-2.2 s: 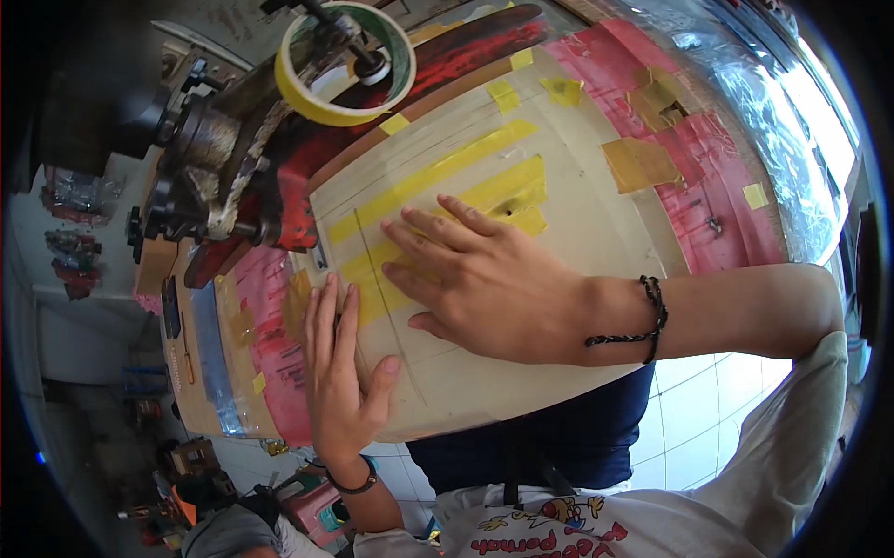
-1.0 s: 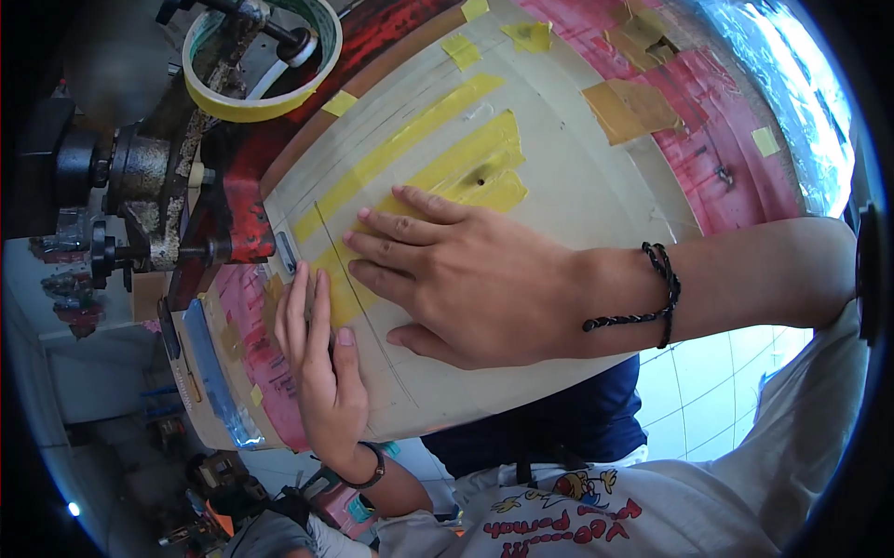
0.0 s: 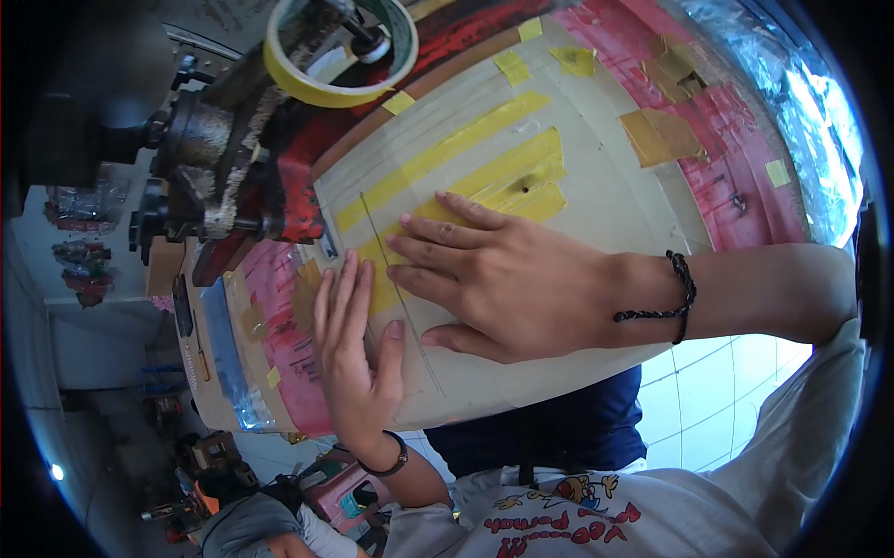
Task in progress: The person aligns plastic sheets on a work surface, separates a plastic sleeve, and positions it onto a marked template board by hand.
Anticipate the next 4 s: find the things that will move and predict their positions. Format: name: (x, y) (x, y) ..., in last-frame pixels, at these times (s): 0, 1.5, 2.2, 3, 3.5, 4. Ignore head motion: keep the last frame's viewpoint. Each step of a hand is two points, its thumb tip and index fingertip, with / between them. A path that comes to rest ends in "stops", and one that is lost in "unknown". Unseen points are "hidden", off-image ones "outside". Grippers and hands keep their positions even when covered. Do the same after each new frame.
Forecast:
clear plastic sleeve: (398, 279) (387, 309) stops
left hand: (394, 324)/(366, 262) (414, 407)/(370, 352) (414, 403)/(376, 356) stops
right hand: (438, 328)/(404, 266) (443, 346)/(401, 276) stops

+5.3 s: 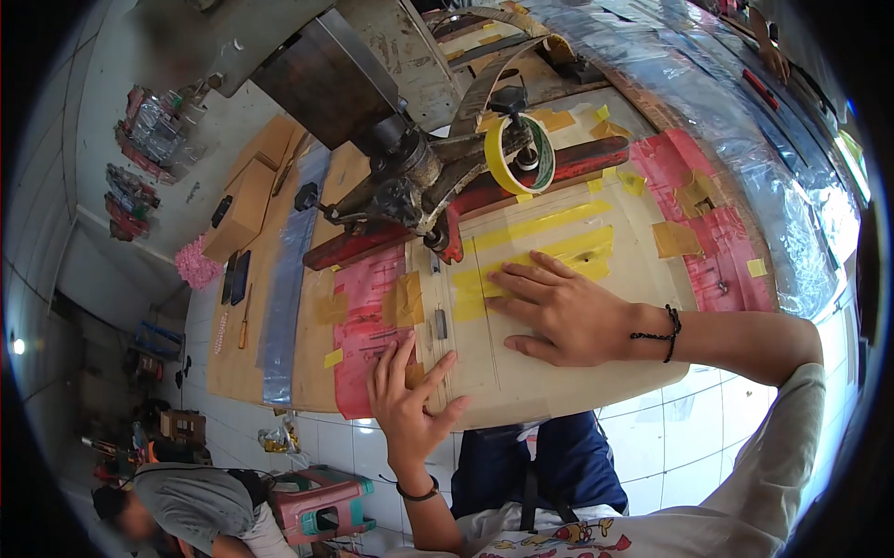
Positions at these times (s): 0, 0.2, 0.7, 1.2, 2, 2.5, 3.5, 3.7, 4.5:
clear plastic sleeve: (486, 313) (486, 313) (486, 313) (483, 311) (484, 312) (487, 309) (506, 272) (501, 268) (505, 280)
left hand: (472, 395)/(449, 355) (472, 395)/(449, 355) (471, 396)/(452, 356) (482, 373)/(456, 315) (486, 409)/(488, 369) (484, 398)/(485, 361) (479, 285)/(484, 232) (473, 283)/(474, 231) (459, 272)/(468, 230)

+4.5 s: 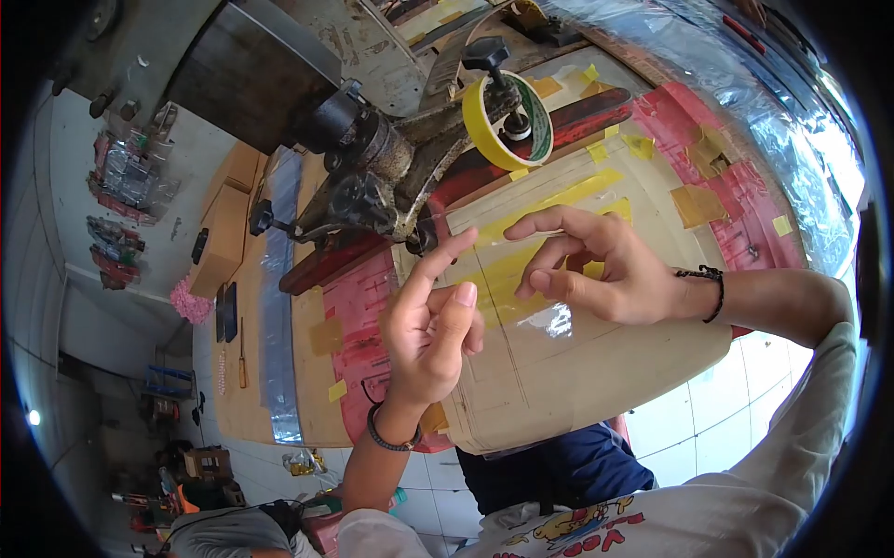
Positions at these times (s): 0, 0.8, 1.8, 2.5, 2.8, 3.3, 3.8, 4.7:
clear plastic sleeve: (520, 286) (515, 286) (509, 293) (512, 298) (510, 301) (515, 309) (505, 320) (505, 317)
left hand: (462, 285)/(464, 230) (478, 306)/(461, 226) (442, 277)/(459, 255) (462, 295)/(464, 289) (483, 286)/(475, 260) (460, 282)/(463, 270) (536, 401)/(516, 344) (555, 392)/(516, 326)
right hand: (544, 282)/(511, 234) (538, 291)/(505, 247) (543, 288)/(508, 252) (543, 284)/(512, 262) (528, 283)/(518, 271) (531, 287)/(525, 287) (537, 286)/(525, 274) (536, 332)/(523, 293)

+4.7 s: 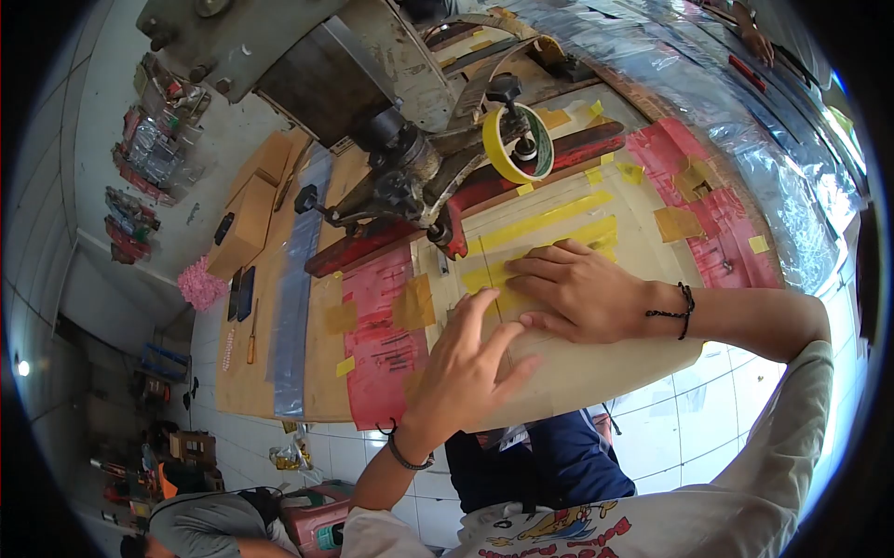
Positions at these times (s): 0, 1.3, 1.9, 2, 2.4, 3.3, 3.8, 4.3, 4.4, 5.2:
left hand: (541, 373)/(512, 314) (536, 351)/(508, 305) (538, 356)/(510, 308) (539, 368)/(512, 310) (544, 371)/(513, 304) (505, 372)/(483, 309) (509, 376)/(489, 310) stops
right hand: (528, 318)/(520, 285) (539, 312)/(528, 290) (535, 318)/(541, 300) (535, 320)/(542, 301) (533, 329)/(525, 300) (526, 341)/(505, 304) (521, 322)/(505, 289) stops

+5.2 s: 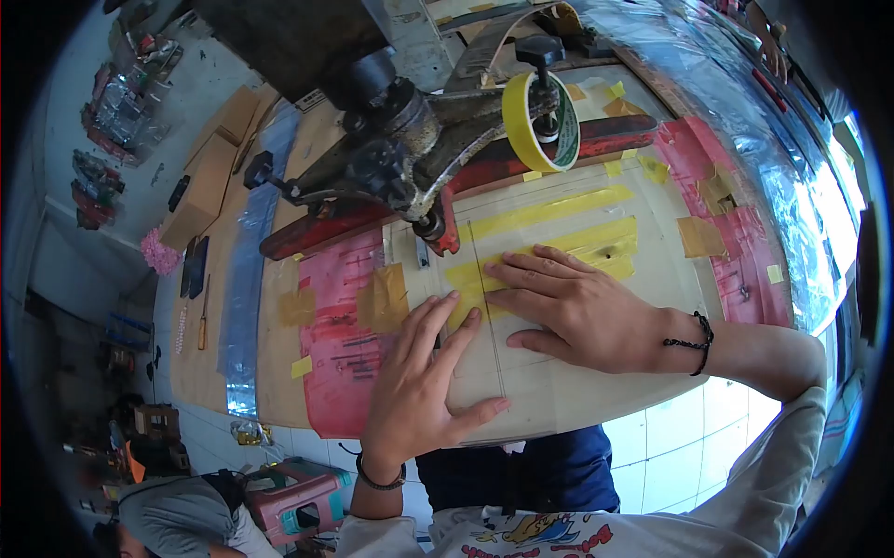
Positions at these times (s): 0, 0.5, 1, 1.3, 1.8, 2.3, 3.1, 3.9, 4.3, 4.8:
left hand: (504, 402)/(472, 316) (483, 367)/(448, 312) (477, 363)/(445, 310) (473, 364)/(442, 312) (462, 362)/(448, 325) (449, 422)/(426, 391) (467, 429)/(449, 394) (467, 431)/(456, 397) (466, 436)/(458, 402) (479, 453)/(472, 425)
right hand: (517, 343)/(499, 295) (518, 338)/(497, 296) (520, 334)/(491, 297) (522, 334)/(489, 297) (519, 337)/(490, 298) (523, 332)/(492, 294) (526, 322)/(492, 298) (527, 323)/(495, 297) (524, 329)/(498, 299) (521, 362)/(513, 336)

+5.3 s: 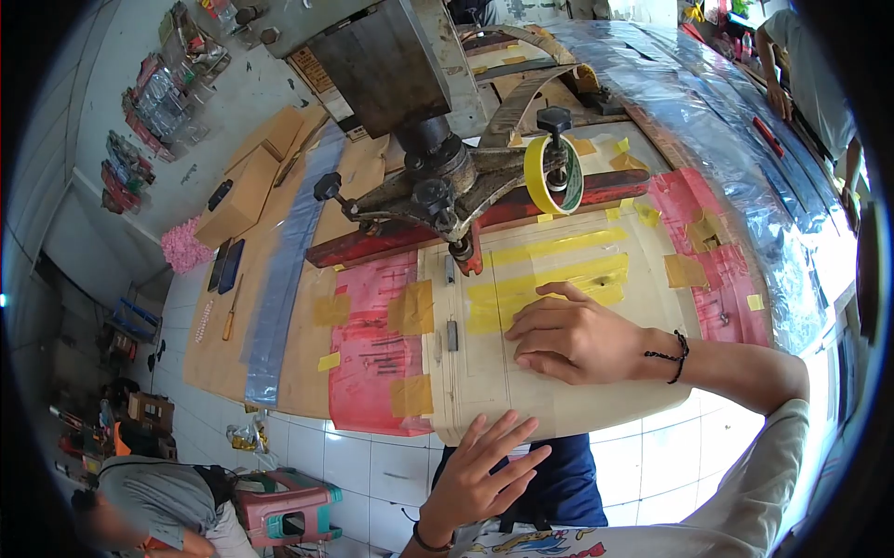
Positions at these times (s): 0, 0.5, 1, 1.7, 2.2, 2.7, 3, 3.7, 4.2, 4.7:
left hand: (532, 474)/(549, 452) (538, 469)/(557, 446) (541, 468)/(560, 448) (519, 448)/(534, 430) (490, 379)/(486, 348) (496, 381)/(482, 339) (500, 383)/(483, 340) (493, 380)/(472, 339) (477, 343)/(481, 348) (491, 356)/(498, 354)
right hand: (527, 365)/(527, 353) (529, 365)/(530, 354) (530, 366)/(530, 355) (531, 367)/(529, 352) (529, 356)/(518, 326) (524, 356)/(516, 302) (528, 364)/(530, 335) (532, 344)/(531, 328) (539, 318)/(532, 319) (541, 311)/(538, 316)

